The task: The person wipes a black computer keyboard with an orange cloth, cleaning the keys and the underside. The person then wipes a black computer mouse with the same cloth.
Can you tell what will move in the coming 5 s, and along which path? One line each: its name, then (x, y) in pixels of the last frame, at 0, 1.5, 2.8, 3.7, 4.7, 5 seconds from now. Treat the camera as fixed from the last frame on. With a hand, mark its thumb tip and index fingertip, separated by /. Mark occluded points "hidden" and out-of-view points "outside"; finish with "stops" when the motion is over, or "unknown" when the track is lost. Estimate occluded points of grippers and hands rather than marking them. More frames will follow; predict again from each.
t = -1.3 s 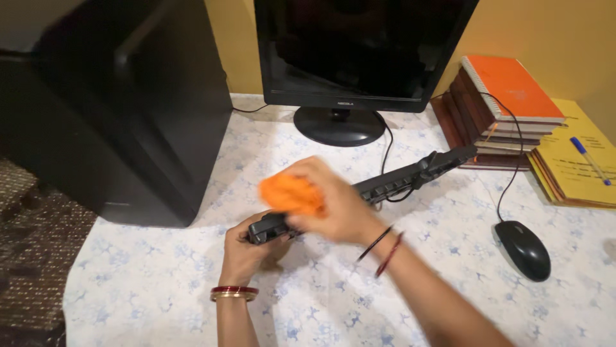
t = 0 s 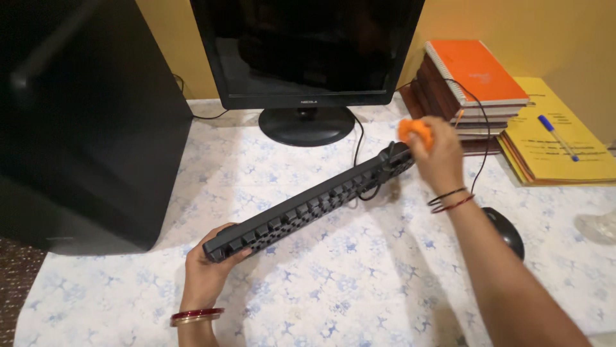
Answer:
black computer keyboard: (312, 206) (329, 193) (317, 219) (310, 199) (320, 185) (320, 185)
orange cloth: (415, 133) (457, 178) (428, 191) (419, 210) (405, 248) (382, 259)
black computer mouse: (504, 232) (504, 232) (504, 232) (504, 232) (504, 232) (493, 243)
left hand: (249, 252)/(240, 227) (204, 234)/(191, 208) (195, 229)/(196, 229) (242, 246)/(199, 223) (419, 246)/(398, 221) (394, 252)/(380, 231)
right hand: (415, 135)/(425, 123) (470, 164)/(457, 151) (423, 186)/(427, 181) (402, 225)/(426, 191) (407, 277)/(417, 233) (476, 259)/(493, 218)

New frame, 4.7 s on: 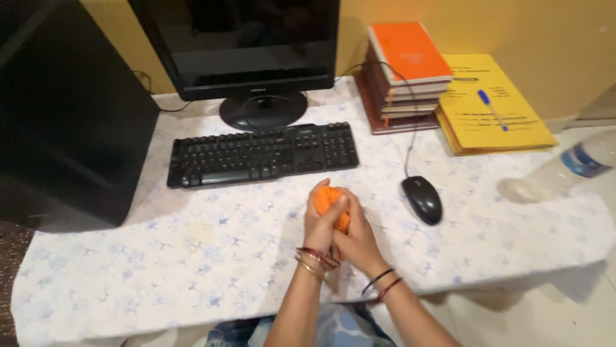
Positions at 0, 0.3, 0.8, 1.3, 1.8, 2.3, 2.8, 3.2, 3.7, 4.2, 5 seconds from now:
orange cloth: (331, 204) (311, 215) (270, 234) (233, 245) (221, 248) (220, 236) (280, 194) (274, 204) (281, 192) (304, 198) (292, 238)
black computer mouse: (422, 200) (416, 199) (375, 201) (292, 209) (278, 206) (262, 208) (262, 208) (260, 202) (266, 206) (269, 203) (276, 203)
left hand: (341, 202)/(329, 183) (321, 208)/(310, 191) (273, 235)/(277, 227) (240, 241)/(236, 233) (232, 233)/(227, 239) (196, 211)/(214, 204) (215, 216)/(202, 202) (283, 221)/(264, 197) (290, 227)/(272, 205) (291, 228)/(272, 204) (282, 224)/(270, 195)
right hand: (329, 228)/(341, 191) (399, 213)/(413, 176) (362, 216)/(373, 188) (283, 228)/(302, 190) (277, 233)/(291, 191) (223, 237)/(227, 203) (275, 186)/(283, 176) (272, 205)/(273, 191) (278, 195)/(276, 189) (298, 197)/(303, 186) (288, 231)/(287, 223)

